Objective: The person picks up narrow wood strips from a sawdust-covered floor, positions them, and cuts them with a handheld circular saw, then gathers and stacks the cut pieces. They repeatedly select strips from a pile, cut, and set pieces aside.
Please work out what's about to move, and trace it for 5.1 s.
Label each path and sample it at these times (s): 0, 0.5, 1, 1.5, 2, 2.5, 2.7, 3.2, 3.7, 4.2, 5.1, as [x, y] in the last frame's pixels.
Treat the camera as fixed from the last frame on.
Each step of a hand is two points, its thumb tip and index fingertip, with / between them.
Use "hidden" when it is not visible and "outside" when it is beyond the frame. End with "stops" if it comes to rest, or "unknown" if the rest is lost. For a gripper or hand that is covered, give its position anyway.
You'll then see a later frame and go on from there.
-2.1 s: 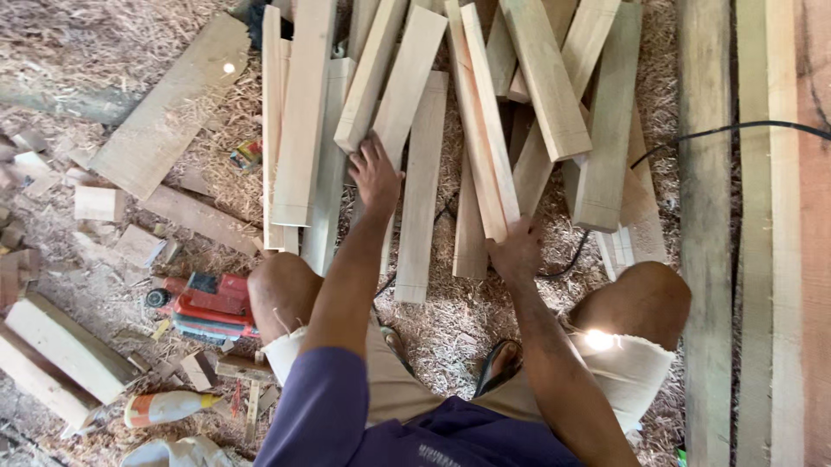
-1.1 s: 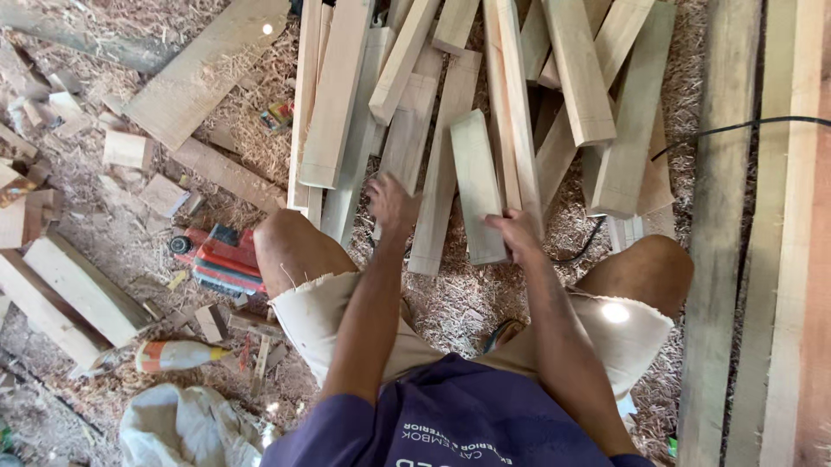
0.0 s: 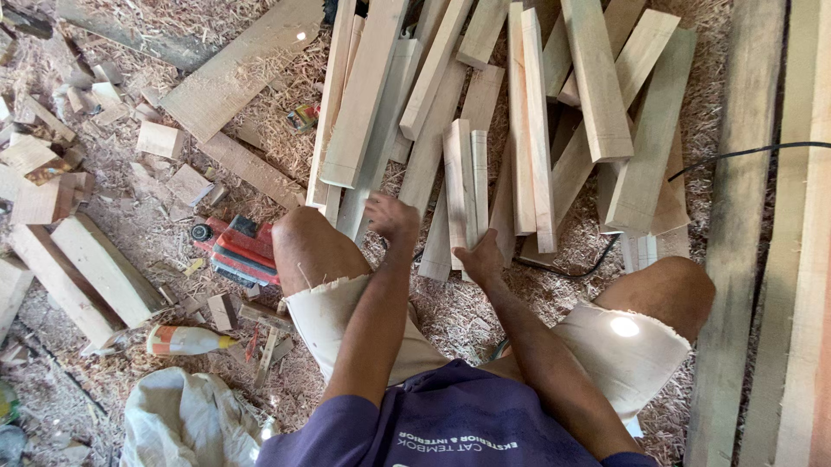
bundle of short marked boards: [465, 192] [461, 180] [458, 180] [459, 182] [461, 181] [460, 182] [460, 182] [457, 187] [468, 191] [668, 198] [690, 236]
long gray-green plank: [380, 136] [383, 135] [389, 146] [389, 146] [389, 146] [396, 126] [392, 124] [307, 110] stops
long pale gray plank: [364, 84] [364, 84] [363, 83] [322, 66] [306, 80] [355, 0] stops
pair of cream planks: [334, 104] [334, 104] [334, 104] [334, 104] [336, 110] [308, 115] stops
pair of pinkish planks: [531, 127] [531, 127] [531, 127] [531, 127] [531, 127] [531, 127] [531, 127] [531, 127] [531, 127] [531, 127] [516, 119]
left hand: [403, 206]/[368, 190] [368, 208]/[352, 191] [354, 181]/[330, 135] [288, 148]/[275, 162] [342, 193]/[300, 172] [399, 188]/[353, 167] [400, 191]/[362, 171] [404, 192]/[377, 162] [419, 222]/[393, 189] [452, 235]/[431, 194] [450, 188]/[426, 160]
right hand: [444, 240]/[480, 224] [441, 239]/[476, 221] [437, 237]/[469, 222] [439, 239]/[473, 222] [441, 240]/[473, 222] [442, 240]/[475, 225] [443, 241]/[479, 224] [444, 244]/[477, 225] [461, 241]/[478, 228] [633, 278]/[634, 254] [652, 291]/[649, 270]

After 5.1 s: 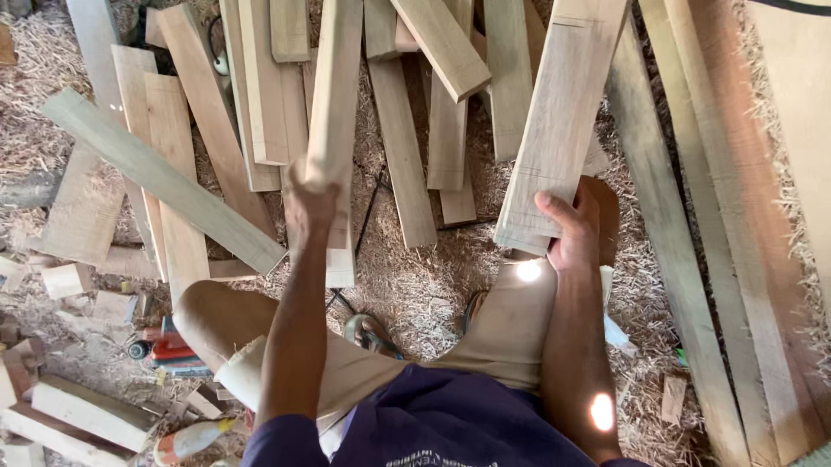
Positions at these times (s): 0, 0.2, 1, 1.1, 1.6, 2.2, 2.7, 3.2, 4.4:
bundle of short marked boards: [561, 123] [563, 117] [575, 130] [587, 135] [599, 140] [576, 105] [564, 87] [573, 103] [604, 122]
pale yellow plank: [449, 110] [449, 110] [449, 110] [449, 110] [453, 107] [427, 93] [414, 117] [242, 86] [247, 73]
greenish plank: [509, 71] [509, 71] [509, 71] [509, 71] [509, 71] [509, 71] [509, 71] [509, 71] [383, 97]
left hand: [335, 182]/[299, 166] [387, 200]/[352, 177] [316, 202]/[285, 164] [351, 205]/[318, 179] [467, 174]/[424, 128] [417, 192]/[375, 147] [423, 244]/[411, 221] [324, 185]/[266, 180] [326, 178]/[338, 185]
right hand: [543, 200]/[546, 174] [546, 194]/[550, 171] [559, 203]/[558, 176] [570, 210]/[569, 181] [583, 220]/[569, 192] [562, 196]/[563, 170] [553, 176]/[559, 152] [560, 193]/[561, 166] [580, 222]/[577, 195]

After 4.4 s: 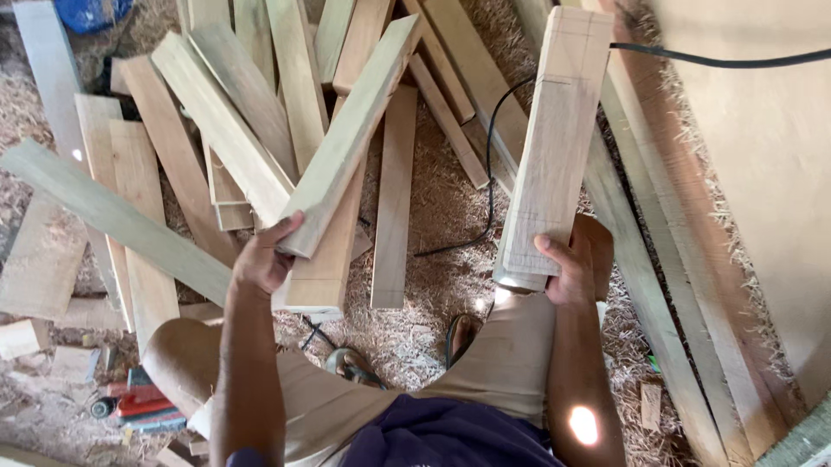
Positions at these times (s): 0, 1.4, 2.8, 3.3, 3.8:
bundle of short marked boards: [554, 149] [311, 252] [357, 201] [346, 155] [294, 144]
short pinkish board: [448, 119] [432, 83] [400, 307] [370, 207] [176, 187]
left hand: [299, 214]/[311, 219] [329, 268]/[314, 258] [313, 206]/[366, 184] [305, 174]/[342, 158] [311, 192]/[335, 179]
right hand: [543, 241]/[538, 216] [448, 120]/[467, 92] [462, 285]/[426, 301] [378, 237]/[373, 234] [264, 239]/[263, 233]

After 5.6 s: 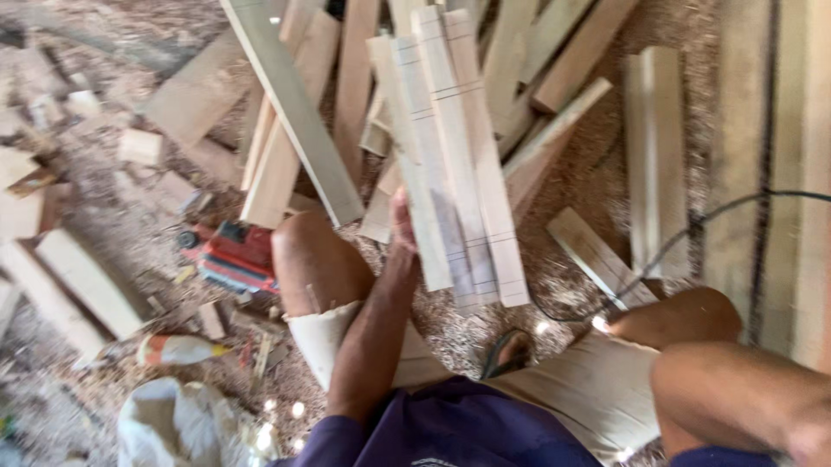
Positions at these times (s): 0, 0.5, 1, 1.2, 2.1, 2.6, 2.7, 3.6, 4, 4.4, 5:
bundle of short marked boards: [448, 162] [454, 152] [435, 176] [414, 178] [415, 201] [486, 218] [485, 218] [473, 386] [506, 375] [770, 197] outside
short pale marked board: hidden hidden hidden hidden hidden [450, 213] [452, 214] [417, 358] [465, 312] hidden hidden
short pinkish board: [487, 158] [488, 147] [478, 181] [458, 176] [468, 212] hidden hidden hidden hidden hidden hidden
short tan board: [662, 162] [662, 162] [662, 162] [662, 162] [661, 227] [556, 199] [553, 202] hidden hidden hidden hidden
left hand: [399, 189]/[430, 183] [404, 176]/[446, 162] [391, 195]/[435, 177] [386, 205]/[428, 171] [388, 227]/[430, 197] [440, 226]/[468, 224] [445, 221]/[473, 222] [414, 348]/[457, 360] [494, 285]/[511, 344] unknown

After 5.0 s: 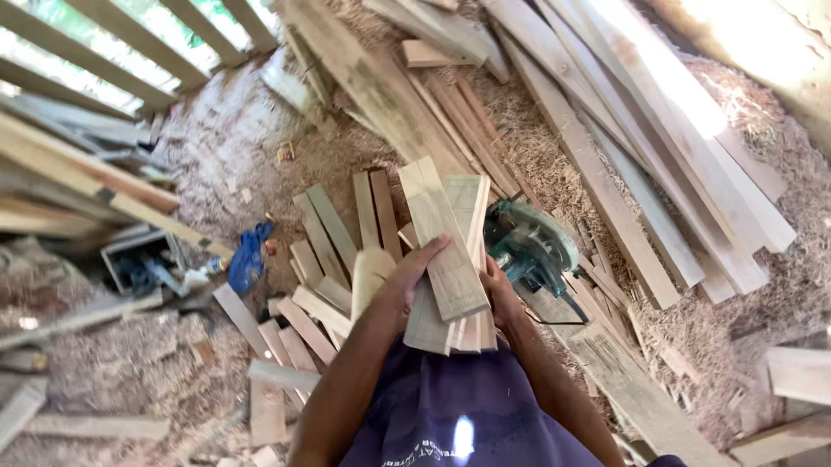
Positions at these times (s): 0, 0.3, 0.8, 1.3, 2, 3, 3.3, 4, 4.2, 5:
bundle of short marked boards: [451, 259] [448, 209] [460, 73] stops
teal circular saw: [532, 253] [532, 253] [532, 253] [532, 253] [526, 279] [475, 259] [438, 186] [376, 90] [371, 91] [365, 89]
short pale marked board: [443, 239] [446, 180] [405, 118] [326, 132] [344, 114] [350, 87] [343, 61] [339, 55] [338, 52] [342, 43]
left hand: [440, 238]/[452, 246] [450, 169]/[460, 186] [422, 119]/[423, 127] [335, 138]/[333, 139] [349, 103]/[345, 121] [365, 89]/[339, 89] [356, 59]/[325, 59] [357, 86]/[331, 61] [366, 107]/[346, 73] [369, 101]/[353, 59]
right hand: [471, 266]/[467, 249] [467, 214]/[464, 200] [441, 165]/[459, 174] [451, 266]/[468, 280] [529, 317]/[539, 299] [507, 291]/[497, 312] [466, 224]/[469, 237] [376, 127]/[395, 139] [370, 126]/[391, 138] [370, 118]/[388, 128]

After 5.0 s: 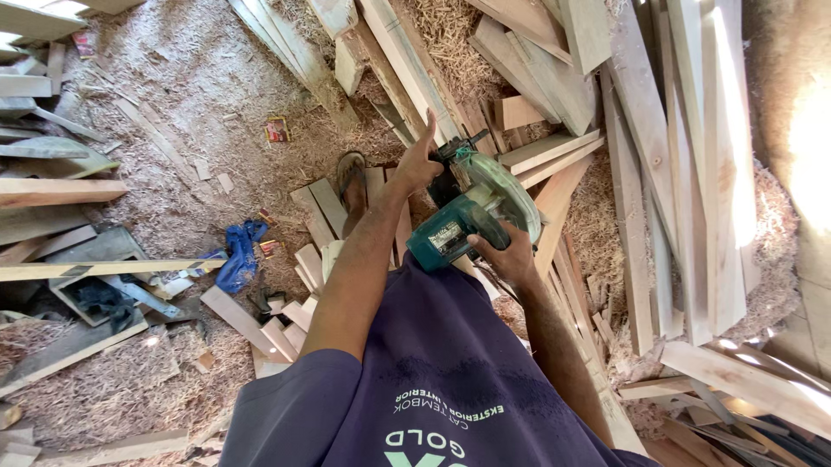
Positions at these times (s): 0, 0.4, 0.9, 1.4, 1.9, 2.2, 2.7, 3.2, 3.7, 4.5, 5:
teal circular saw: [474, 211] [476, 208] [474, 205] [472, 200] [467, 186] [463, 180] [457, 167] [450, 155] [446, 150] [498, 251] [504, 251]
short pale marked board: [413, 71] [413, 71] [414, 70] [416, 69] [413, 60] [412, 55] [408, 45] [407, 39] [405, 33] [402, 73] [393, 65]
left hand: [441, 167]/[426, 100] [443, 163]/[429, 95] [445, 159]/[434, 95] [445, 153]/[438, 93] [442, 136]/[443, 96] [439, 136]/[443, 102] [432, 124]/[439, 94] [427, 114]/[438, 86] [423, 109]/[435, 80] [403, 78]/[358, 61] [393, 48]/[390, 54]
right hand: [469, 240]/[479, 238] [471, 233]/[480, 232] [473, 229]/[481, 224] [472, 223]/[481, 223] [470, 210]/[479, 215] [468, 208]/[477, 214] [462, 196]/[474, 205] [459, 185]/[470, 193] [454, 179]/[464, 186] [478, 281]/[493, 279] [476, 264]/[488, 261]

